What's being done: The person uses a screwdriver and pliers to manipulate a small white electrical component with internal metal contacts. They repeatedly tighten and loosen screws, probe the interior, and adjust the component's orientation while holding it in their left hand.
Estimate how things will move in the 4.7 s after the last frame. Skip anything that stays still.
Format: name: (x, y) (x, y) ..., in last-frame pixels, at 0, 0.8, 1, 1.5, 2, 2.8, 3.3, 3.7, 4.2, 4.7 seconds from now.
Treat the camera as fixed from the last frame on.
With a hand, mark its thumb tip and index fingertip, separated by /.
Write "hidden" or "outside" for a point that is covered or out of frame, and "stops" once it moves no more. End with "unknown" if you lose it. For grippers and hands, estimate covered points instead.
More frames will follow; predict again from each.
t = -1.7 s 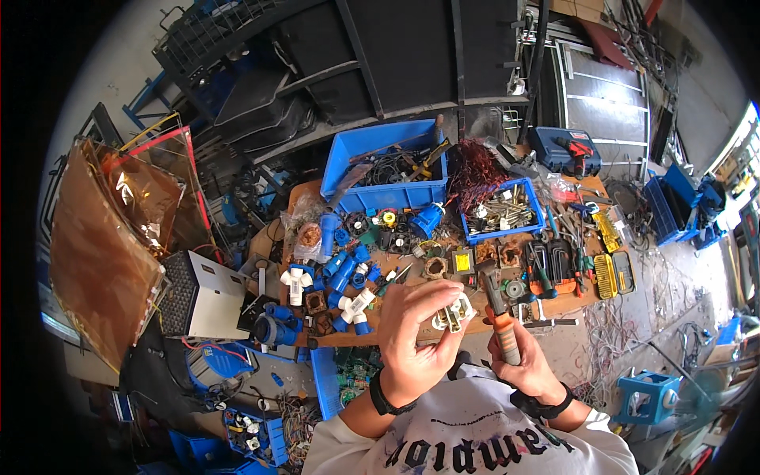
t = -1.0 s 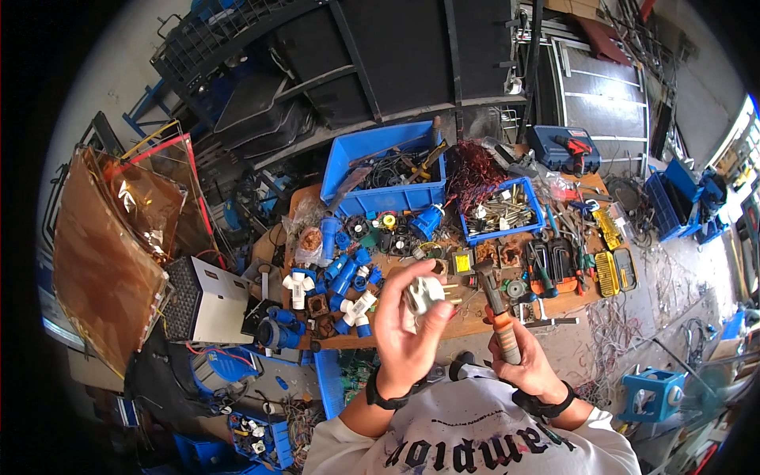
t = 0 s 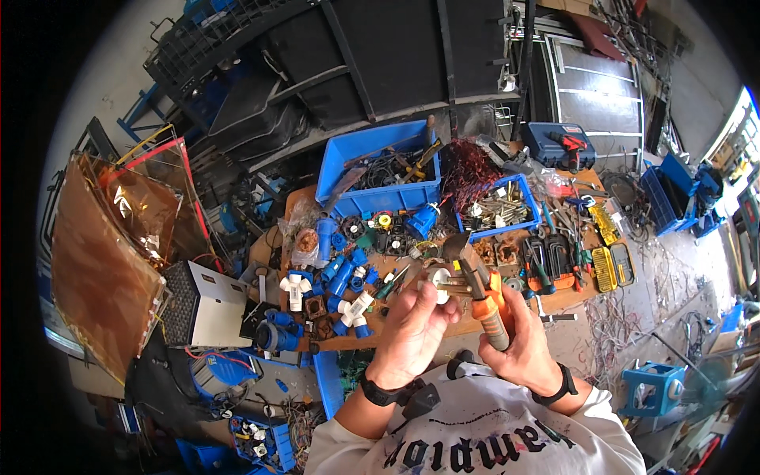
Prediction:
white plug insert with brass pins: (439, 283) (436, 294) (432, 287) (403, 264) (380, 251) (359, 234) (360, 239) (353, 240) (349, 241) (344, 244)
hammer with orange and grey handle: (481, 297) (496, 282) (468, 299) (458, 292) (490, 281) (463, 278) (442, 295) stops
orange-handled pliers: (494, 287) (508, 268) (482, 284) (462, 271) (475, 257) (448, 258) (433, 280) stops
left hand: (422, 284)/(446, 269) (461, 299)/(449, 283) (454, 286)/(438, 268) (421, 261)/(394, 222) (398, 249)/(371, 207) (370, 231)/(374, 217) (344, 227)/(366, 225) (334, 228)/(361, 226) (326, 227)/(362, 230) (329, 231)/(360, 237)
right hand: (485, 340)/(494, 285) (499, 329)/(504, 272) (489, 338)/(491, 282) (467, 324)/(474, 267) (441, 311)/(457, 250) (432, 314)/(445, 259) (426, 332)/(434, 282) stops

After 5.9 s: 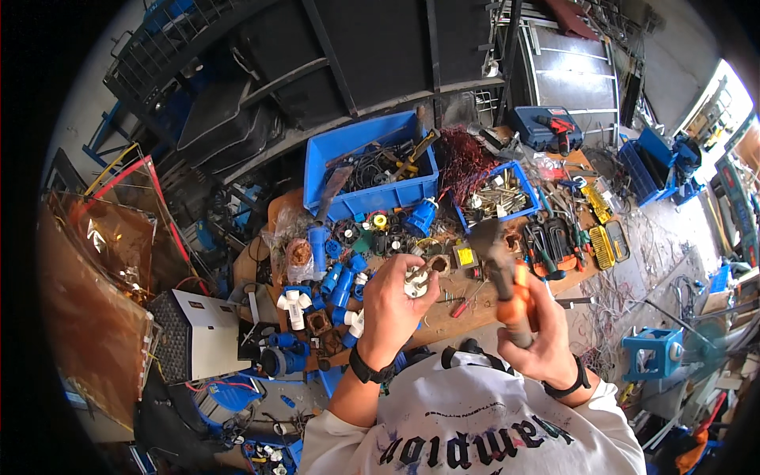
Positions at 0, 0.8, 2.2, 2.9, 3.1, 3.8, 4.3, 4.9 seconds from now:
white plug insert with brass pins: (416, 280) (409, 284) (364, 350) (370, 342) (363, 326) (413, 274) (462, 290) (487, 300)
hammer with orange and grey handle: (506, 294) (480, 302) (545, 311) stops
orange-handled pliers: (521, 280) (493, 283) (443, 311) stops
red-handled screwdriver: (461, 306) (461, 306) (461, 306) (471, 309) (474, 302) (460, 307) (511, 338) (526, 345)
left hand: (431, 276)/(419, 268) (424, 284)/(410, 273) (376, 352)/(373, 354) (383, 346)/(379, 346) (374, 328)/(378, 333) (395, 258)/(419, 266) (445, 270)/(470, 280) (483, 280)/(500, 288)
right hand: (502, 337)/(511, 273) (483, 336)/(488, 282) (448, 325)/(463, 315) (471, 312)/(477, 313) (475, 308)/(474, 312) (477, 337)/(466, 320) (524, 363)/(511, 344) (536, 366)/(519, 356)

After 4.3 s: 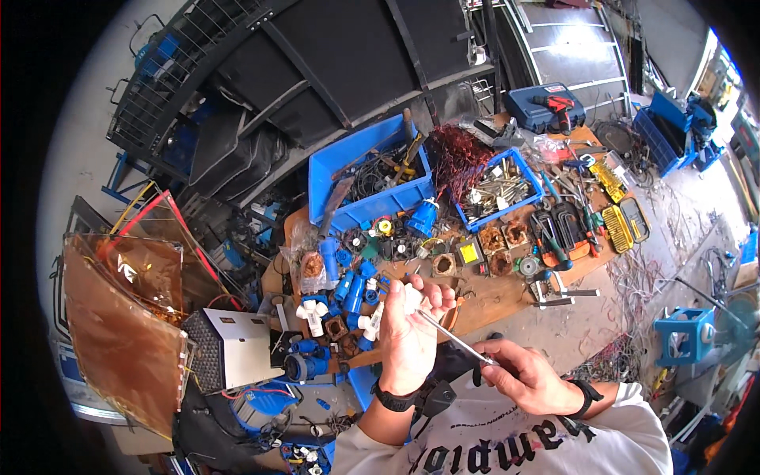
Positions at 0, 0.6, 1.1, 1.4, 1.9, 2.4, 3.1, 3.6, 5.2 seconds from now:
white plug insert with brass pins: (411, 299) (436, 309) (429, 302) (426, 299) (468, 322) (479, 331) (397, 336) (361, 366) (394, 298)
red-handled screwdriver: (465, 347) (483, 354) (488, 350) (491, 347) (524, 287) (514, 273) (488, 267) (489, 303) (475, 293)
red and grey needle-nose pliers: (412, 291) (412, 291) (412, 291) (412, 291) (412, 291) (412, 291) (412, 291) (412, 291) (411, 274)
left hand: (390, 282)/(420, 289) (429, 290)/(452, 296) (436, 290)/(453, 298) (438, 290)/(453, 293) (490, 312)/(473, 307) (492, 328)/(476, 319) (416, 329)/(405, 331) (374, 362)/(368, 364) (411, 301)/(405, 295)
right hand: (486, 372)/(475, 351) (500, 375)/(485, 363) (505, 369)/(491, 354) (510, 362)/(492, 355) (511, 332)/(522, 324) (491, 319)/(502, 322) (480, 294)/(480, 295) (480, 317)/(485, 315) (436, 307)/(443, 297)

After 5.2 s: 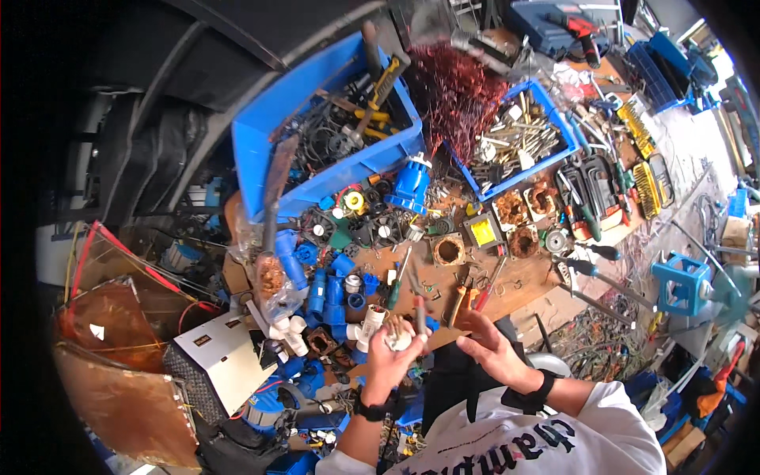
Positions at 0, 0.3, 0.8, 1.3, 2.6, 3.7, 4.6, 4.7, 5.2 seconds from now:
white plug insert with brass pins: (398, 337) (460, 421) outside outside outside outside stops
red and grey needle-nose pliers: (419, 309) (509, 367) (627, 392) (597, 454) outside (608, 472) stops
left hand: (422, 337)/(412, 332) (498, 419)/(481, 416) (568, 467)/(546, 473) outside outside outside outside outside outside
right hand: (459, 341)/(463, 316) (497, 408)/(487, 336) (588, 433)/(584, 402) (601, 461)/(578, 451) outside/(598, 464) outside/(606, 461) outside/(602, 466) stops

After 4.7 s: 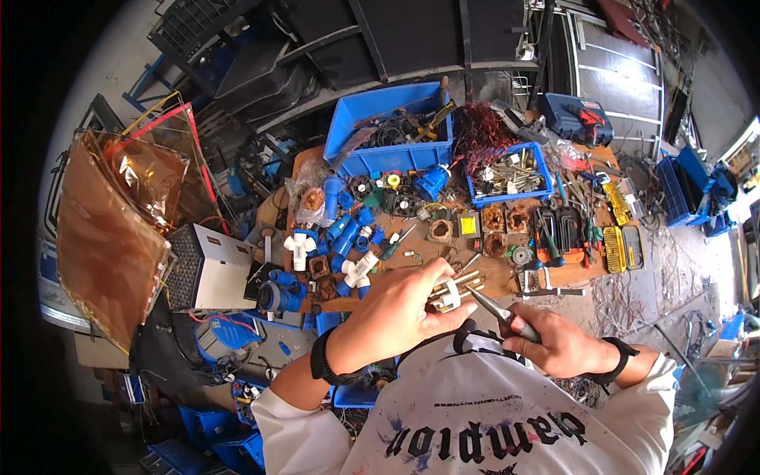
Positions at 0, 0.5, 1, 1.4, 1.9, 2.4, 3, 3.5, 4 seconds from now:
white plug insert with brass pins: (449, 293) (450, 292) (449, 268) (461, 275) (469, 281) (476, 282) (480, 294) (477, 292) (477, 308)
red and grey needle-nose pliers: (511, 319) (514, 317) (508, 306) (514, 311) (517, 311) (519, 308) stops
left hand: (470, 313)/(450, 281) (469, 310)/(446, 286) (473, 289)/(448, 254) (483, 300)/(471, 238) (488, 302)/(476, 240) (495, 300)/(480, 248) (496, 315)/(488, 261) (499, 317)/(476, 261) (495, 323)/(475, 275)

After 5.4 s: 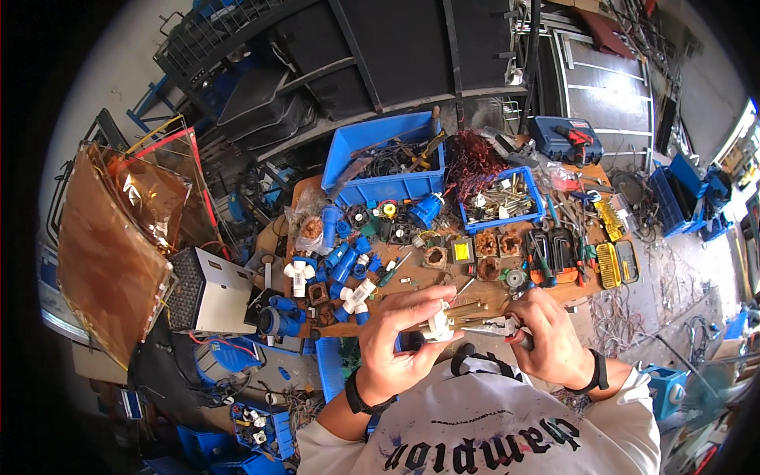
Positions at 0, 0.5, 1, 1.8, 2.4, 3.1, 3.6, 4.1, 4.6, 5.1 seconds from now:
white plug insert with brass pins: (439, 323) (442, 316) (393, 286) (370, 298) (345, 304) (346, 314) (356, 321) (378, 321) (415, 318) (422, 315)
red and grey needle-nose pliers: (508, 329) (508, 326) (544, 295) (526, 370) (511, 397) (497, 417) (491, 429) (501, 318) (494, 335) (486, 330)
left hand: (462, 333)/(437, 303) (464, 331)/(438, 293) (391, 293)/(395, 263) (357, 310)/(369, 270) (344, 317)/(351, 290) (330, 318)/(341, 293) (359, 341)/(355, 306) (369, 330)/(383, 293) (431, 336)/(421, 297) (439, 329)/(422, 293)
right hand: (511, 339)/(510, 312) (510, 337)/(511, 310) (527, 342)/(520, 317) (519, 453)/(499, 353) (517, 468)/(495, 377) outside/(472, 407) outside/(463, 419) (491, 389)/(484, 350) (500, 358)/(491, 328) (501, 346)/(486, 308)

